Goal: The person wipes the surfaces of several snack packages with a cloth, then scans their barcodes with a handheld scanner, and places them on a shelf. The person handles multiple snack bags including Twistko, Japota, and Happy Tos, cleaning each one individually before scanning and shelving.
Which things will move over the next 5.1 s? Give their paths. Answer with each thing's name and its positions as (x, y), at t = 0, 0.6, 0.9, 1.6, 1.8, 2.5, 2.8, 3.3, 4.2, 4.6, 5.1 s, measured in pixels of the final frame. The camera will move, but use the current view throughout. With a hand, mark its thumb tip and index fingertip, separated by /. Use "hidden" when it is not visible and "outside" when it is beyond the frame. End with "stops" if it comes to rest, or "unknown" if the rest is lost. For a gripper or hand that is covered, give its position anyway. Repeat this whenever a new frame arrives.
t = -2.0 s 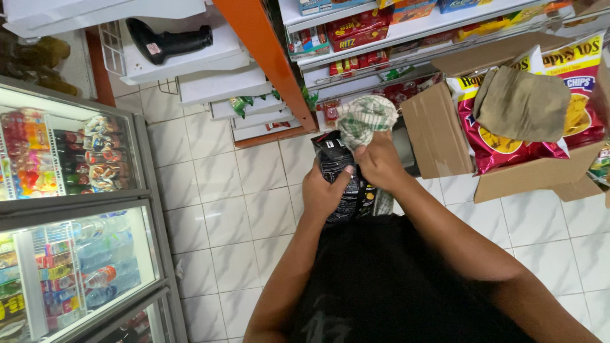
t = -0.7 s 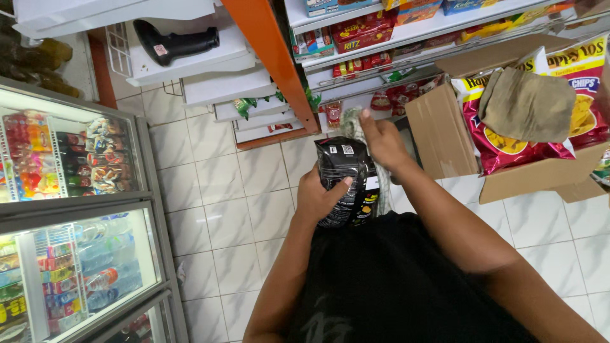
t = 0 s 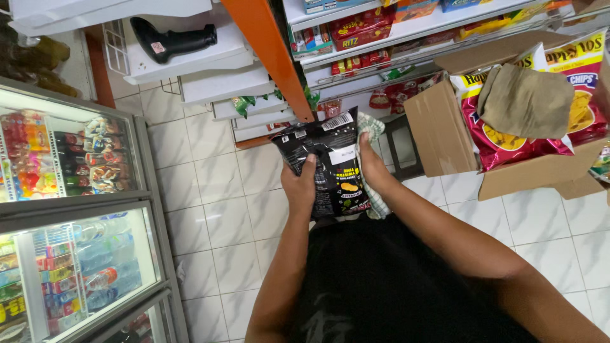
black and yellow Twistko snack bag: (327, 167) (294, 150) (286, 145) (345, 183) (352, 187) (331, 181) (324, 182) (330, 179) (414, 183) (409, 175) (398, 175)
white and green checked cloth: (373, 162) (357, 181) (376, 147) (372, 149) (379, 171) (359, 171) (352, 173) (356, 170) (436, 170) (440, 166) (422, 168)
left hand: (311, 157)/(306, 149) (270, 147)/(273, 143) (269, 140)/(268, 137) (352, 173)/(345, 167) (359, 182)/(351, 169) (321, 166)/(315, 162) (311, 165)/(311, 161) (313, 161)/(312, 159) (426, 184)/(403, 169) (415, 161)/(403, 155) (402, 154)/(390, 150)
right hand: (366, 133)/(343, 141) (350, 163)/(360, 174) (349, 185)/(348, 182) (356, 140)/(370, 154) (360, 138)/(370, 154) (364, 153)/(344, 161) (353, 169)/(345, 166) (364, 173)/(359, 168) (449, 146)/(434, 147) (448, 158)/(431, 160) (431, 176)/(432, 181)

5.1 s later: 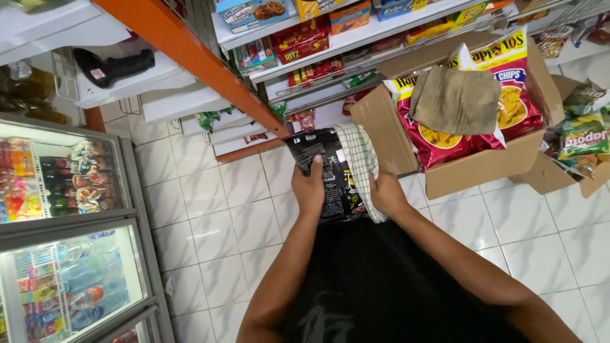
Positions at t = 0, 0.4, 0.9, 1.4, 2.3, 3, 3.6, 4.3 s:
black and yellow Twistko snack bag: (330, 176) (321, 166) (314, 168) (327, 181) (313, 186) (304, 204) (326, 205) (376, 198)
white and green checked cloth: (360, 167) (360, 170) (373, 175) (385, 182) (371, 192) (365, 188) (380, 227) (407, 237)
left hand: (317, 155)/(313, 153) (313, 150)/(310, 149) (316, 160)/(300, 151) (332, 172)/(319, 160) (299, 174)/(301, 163) (308, 194)/(301, 183) (329, 198)/(327, 189) (387, 192)/(386, 179)
right hand: (368, 173)/(372, 178) (358, 192)/(354, 174) (400, 168)/(391, 175) (402, 168)/(401, 161) (350, 206)/(346, 188) (398, 161)/(393, 164) (355, 218)/(351, 198) (402, 220)/(402, 217)

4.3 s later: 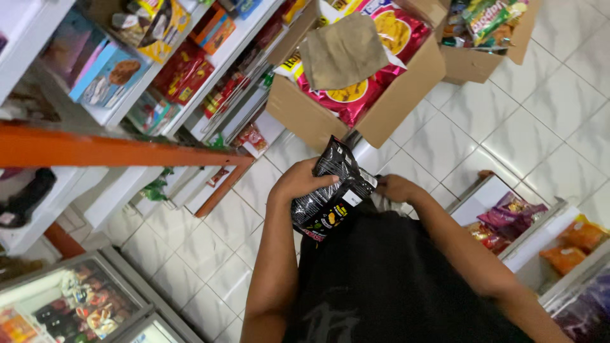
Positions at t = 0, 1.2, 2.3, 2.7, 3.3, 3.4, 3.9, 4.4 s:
black and yellow Twistko snack bag: (332, 191) (390, 188) (376, 172) (346, 155) (298, 164) (297, 167) (281, 193) (249, 230)
white and green checked cloth: (389, 202) (423, 181) (422, 176) (396, 175) (349, 168) (344, 173) (324, 190) (289, 214)
left hand: (336, 180)/(332, 168) (410, 185)/(407, 167) (326, 168)/(317, 162) (314, 182)/(318, 154) (296, 156)/(278, 149) (300, 162)/(283, 157) (277, 187)/(261, 182) (258, 230)/(241, 228)
right hand: (377, 189)/(376, 186) (435, 151)/(425, 168) (443, 143)/(423, 163) (409, 143)/(390, 164) (341, 172)/(342, 141) (324, 172)/(335, 142) (309, 170)/(311, 161) (265, 192)/(273, 198)

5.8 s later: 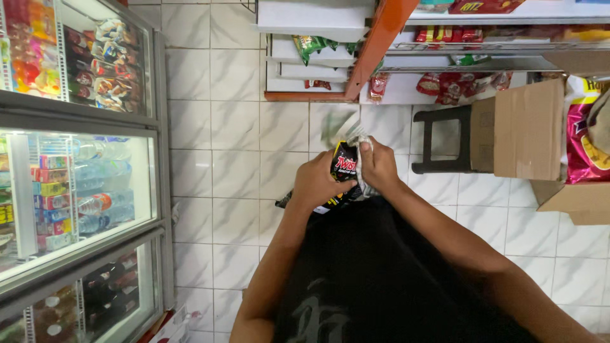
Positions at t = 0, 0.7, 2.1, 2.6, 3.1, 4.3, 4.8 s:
black and yellow Twistko snack bag: (335, 177) (355, 176) (315, 140) (338, 169) (276, 154) (268, 94) (255, 83)
white and green checked cloth: (356, 152) (402, 155) (350, 178) (367, 170) (343, 180) (242, 122) (242, 122)
left hand: (356, 182)/(342, 149) (365, 182)/(349, 148) (317, 129)/(336, 120) (303, 131)/(325, 123) (270, 132)/(294, 121) (224, 109)/(231, 99) (260, 105)/(254, 100)
right hand: (364, 138)/(359, 143) (439, 128)/(416, 128) (342, 196)/(339, 169) (363, 157)/(348, 153) (353, 187)/(351, 171) (321, 92)/(313, 86) (323, 36)/(318, 12)

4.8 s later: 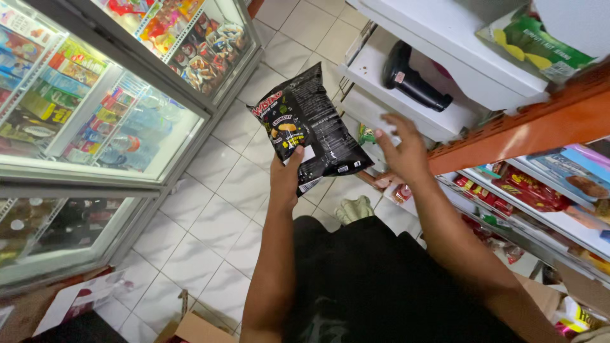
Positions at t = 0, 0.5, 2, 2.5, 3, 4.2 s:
black and yellow Twistko snack bag: (307, 129) (286, 109) (290, 73) (287, 72) (283, 63) (400, 162)
black handheld barcode scanner: (412, 78) (410, 73) (309, 135) (311, 135) (388, 77) (416, 82)
left hand: (300, 146)/(298, 138) (273, 122)/(282, 119) (277, 78)/(287, 82) (274, 76)/(283, 78) (274, 73)/(279, 71) (346, 186)/(358, 148)
right hand: (376, 132)/(383, 114) (394, 101)/(422, 70) (305, 158)/(318, 145) (307, 157)/(317, 141) (381, 106)/(403, 82) (395, 179)/(415, 176)

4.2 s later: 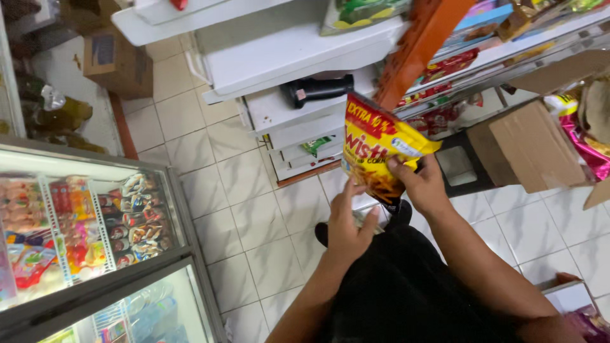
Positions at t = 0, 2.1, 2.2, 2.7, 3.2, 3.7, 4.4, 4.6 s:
black and yellow Twistko snack bag: (379, 151) outside outside outside hidden hidden hidden hidden
left hand: (378, 211)/(351, 179) outside outside outside unknown

